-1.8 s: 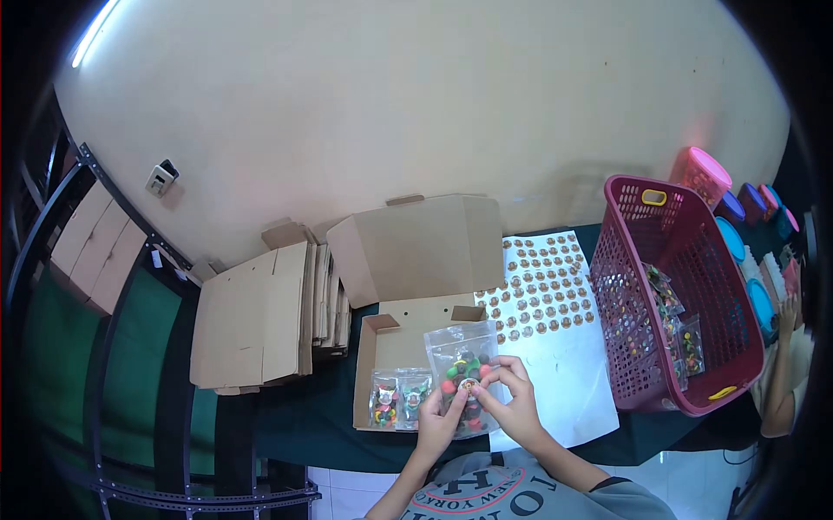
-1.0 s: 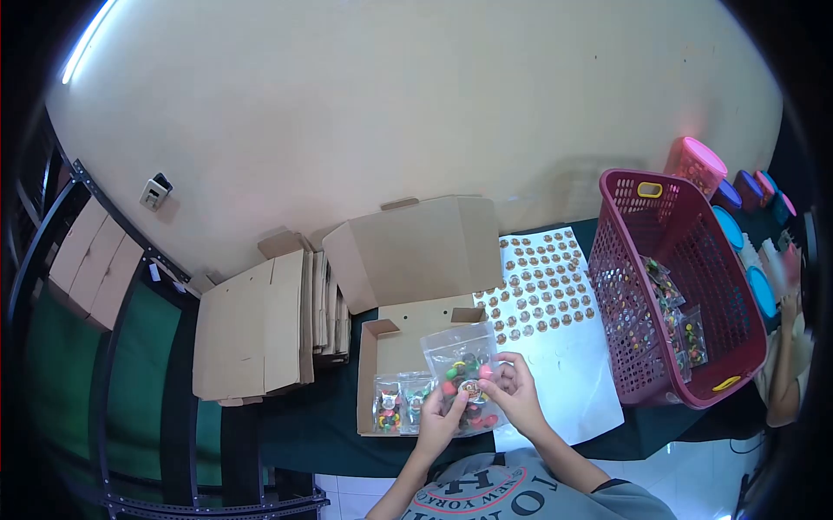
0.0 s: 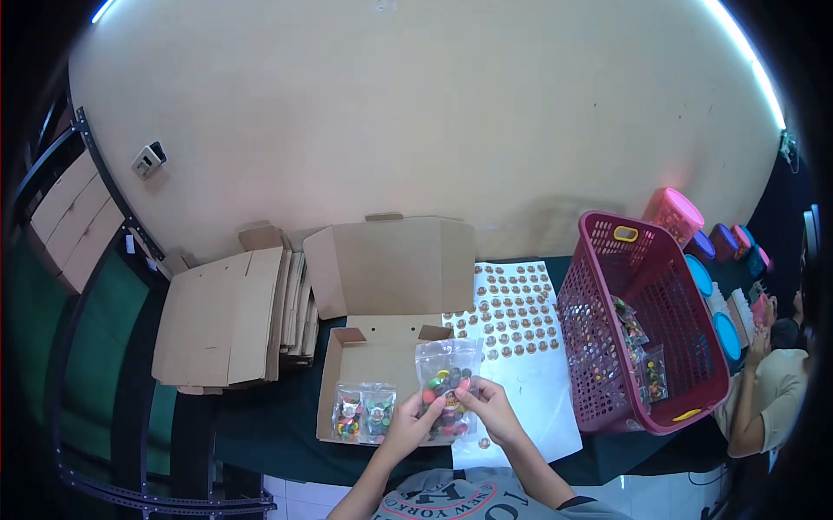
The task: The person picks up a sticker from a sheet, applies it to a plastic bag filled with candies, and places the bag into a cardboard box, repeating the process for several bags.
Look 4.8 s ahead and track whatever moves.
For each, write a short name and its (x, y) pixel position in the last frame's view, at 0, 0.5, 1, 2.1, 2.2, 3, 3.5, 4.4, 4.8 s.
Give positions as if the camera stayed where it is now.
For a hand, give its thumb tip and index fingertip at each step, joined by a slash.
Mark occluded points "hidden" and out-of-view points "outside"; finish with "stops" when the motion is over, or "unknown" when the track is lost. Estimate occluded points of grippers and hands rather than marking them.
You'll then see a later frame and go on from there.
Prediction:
clear bag of candies with pink and dark pieces: (448, 389) (433, 390) (437, 387) (439, 398) (430, 403) (383, 413) (423, 392) (394, 426) (409, 411)
left hand: (440, 404)/(443, 396) (426, 402)/(431, 398) (431, 402)/(434, 392) (422, 393)/(424, 383) (409, 388)/(414, 388) (372, 377)/(372, 382) (424, 403)/(413, 384) (386, 392)/(392, 400) (412, 412)/(387, 379)
right hand: (458, 393)/(454, 390) (446, 405)/(445, 394) (445, 407)/(452, 396) (441, 405)/(447, 395) (436, 412)/(449, 394) (411, 419)/(421, 419) (442, 402)/(449, 405) (427, 426)/(434, 422) (445, 410)/(447, 411)

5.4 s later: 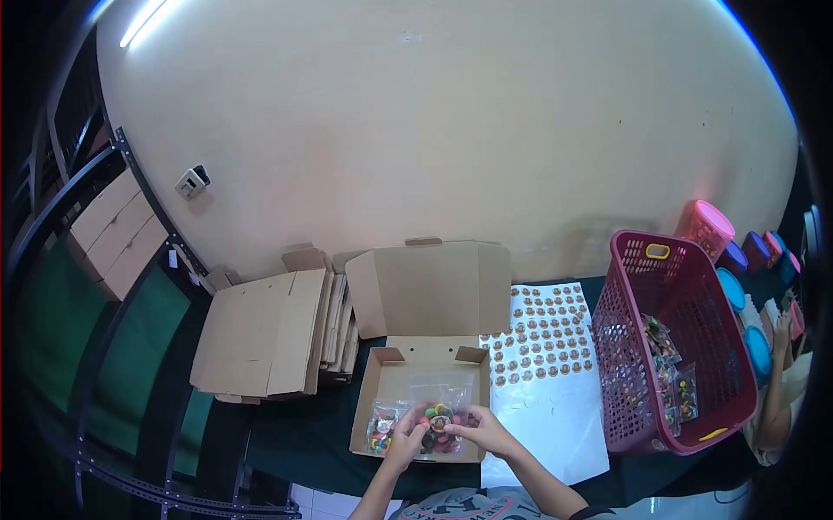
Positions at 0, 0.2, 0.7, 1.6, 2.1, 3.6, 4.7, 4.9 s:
clear bag of candies with pink and dark pieces: (440, 415) (447, 406) (441, 424) (434, 432) stops
clear bag of candies with green and dark pieces: hidden hidden hidden hidden hidden hidden (503, 423) (484, 432)
left hand: (425, 421)/(430, 403) (417, 410)/(414, 393) (420, 446)/(414, 423) (425, 440)/(415, 422) (425, 439)/(413, 419) (435, 424)/(427, 411) (488, 436)/(490, 402) (466, 436)/(474, 409)
right hand: (448, 430)/(448, 409) (451, 415)/(451, 402) (435, 427)/(437, 425) (433, 442)/(449, 439) (659, 359)/(665, 338) (642, 339)/(641, 336) (510, 415)/(502, 422) (496, 423)/(492, 436)

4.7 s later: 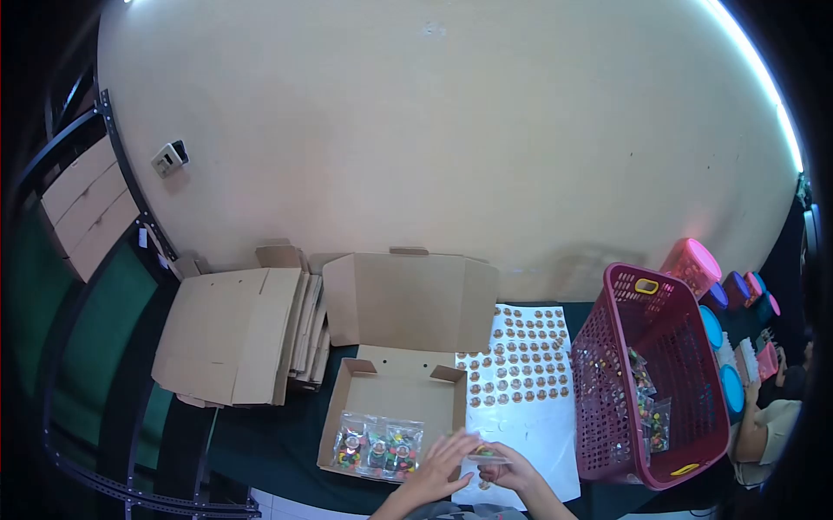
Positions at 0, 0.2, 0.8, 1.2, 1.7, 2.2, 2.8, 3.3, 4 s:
clear bag of candies with green and dark pieces: (484, 455) (463, 462) (418, 430) (433, 428) (426, 434) (430, 436) (431, 436) (422, 425) (455, 427)
round brown sticker: (540, 394) (540, 394) (540, 394) hidden hidden hidden hidden (533, 401) (464, 435)
left hand: (470, 469)/(475, 437) (446, 466)/(456, 440) (416, 445)/(416, 439) (430, 440)/(430, 431) (421, 448)/(419, 443) (425, 449)/(422, 447) (425, 449)/(421, 446) (423, 441)/(425, 439) (459, 450)/(458, 434)
right hand: (490, 445)/(482, 452) (476, 452)/(471, 465) (530, 408)/(535, 398) (534, 412)/(543, 403) (545, 409)/(547, 409) (547, 410)/(550, 407) (543, 394)/(550, 393) (534, 392)/(535, 392) (473, 440)/(472, 433)

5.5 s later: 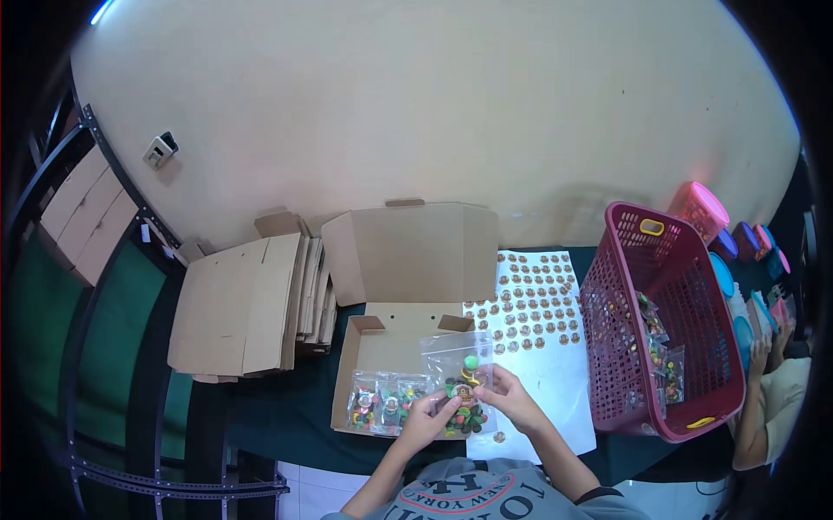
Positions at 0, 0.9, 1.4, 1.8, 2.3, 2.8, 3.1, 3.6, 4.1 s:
left hand: (455, 399)/(459, 404) (467, 398)/(468, 393) (461, 397)/(461, 383) (461, 398)/(463, 388) (457, 399)/(460, 390) (451, 391)/(456, 387) (458, 403)/(461, 397) (458, 398)/(461, 397) (424, 374)/(428, 377)
right hand: (472, 391)/(477, 369) (468, 388)/(475, 388) (477, 385)/(477, 384) (471, 394)/(467, 387) (470, 394)/(465, 384) (463, 406)/(461, 386) (463, 393)/(464, 384) (469, 389)/(466, 382) (457, 407)/(462, 386)

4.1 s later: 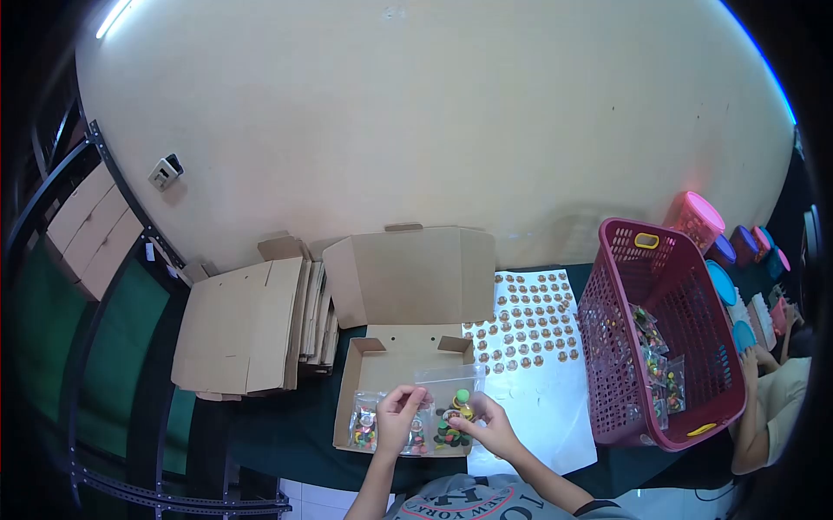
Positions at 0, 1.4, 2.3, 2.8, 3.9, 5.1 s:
clear bag of candies with green and dark pieces: (450, 409) (446, 400) (425, 422) (439, 392) (444, 406) (436, 424)
left hand: (422, 392)/(425, 395) (447, 413)/(438, 395) (414, 402)/(421, 405) (453, 413)/(432, 387) (420, 431)/(423, 411) (432, 436)/(423, 415)
right hand: (454, 424)/(459, 403) (462, 408)/(468, 408) (453, 421)/(465, 418) (458, 403)/(462, 401) (444, 403)/(439, 408) (454, 435)/(454, 415)

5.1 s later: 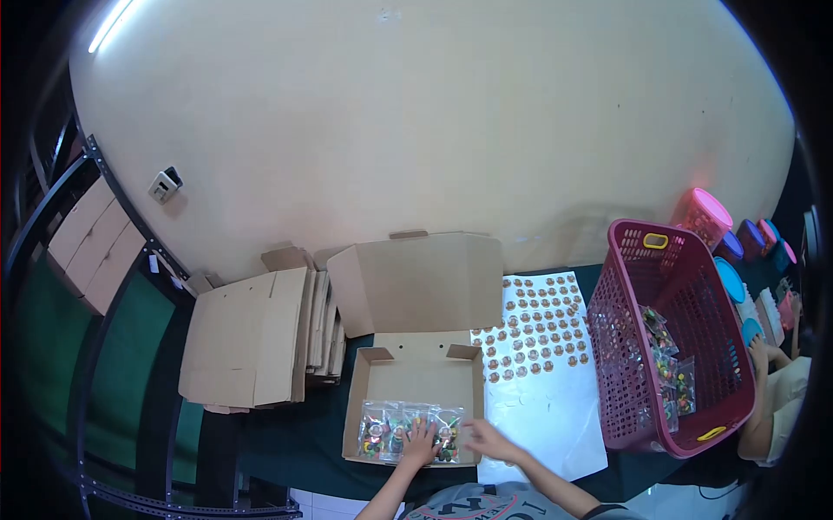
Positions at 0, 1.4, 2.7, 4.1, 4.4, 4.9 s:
clear bag of candies with green and brown pieces: hidden hidden hidden (453, 426) (462, 449) (467, 439)
left hand: (441, 445)/(433, 423) (446, 442)/(438, 429) (445, 436)/(437, 425) (402, 408)/(412, 402) (446, 419)/(447, 414) (463, 417)/(461, 412)
right hand: (464, 445)/(463, 425) (654, 389)/(669, 377) (634, 365)/(635, 359) (495, 445)/(497, 441) (471, 460)/(466, 447) (483, 425)/(478, 422)

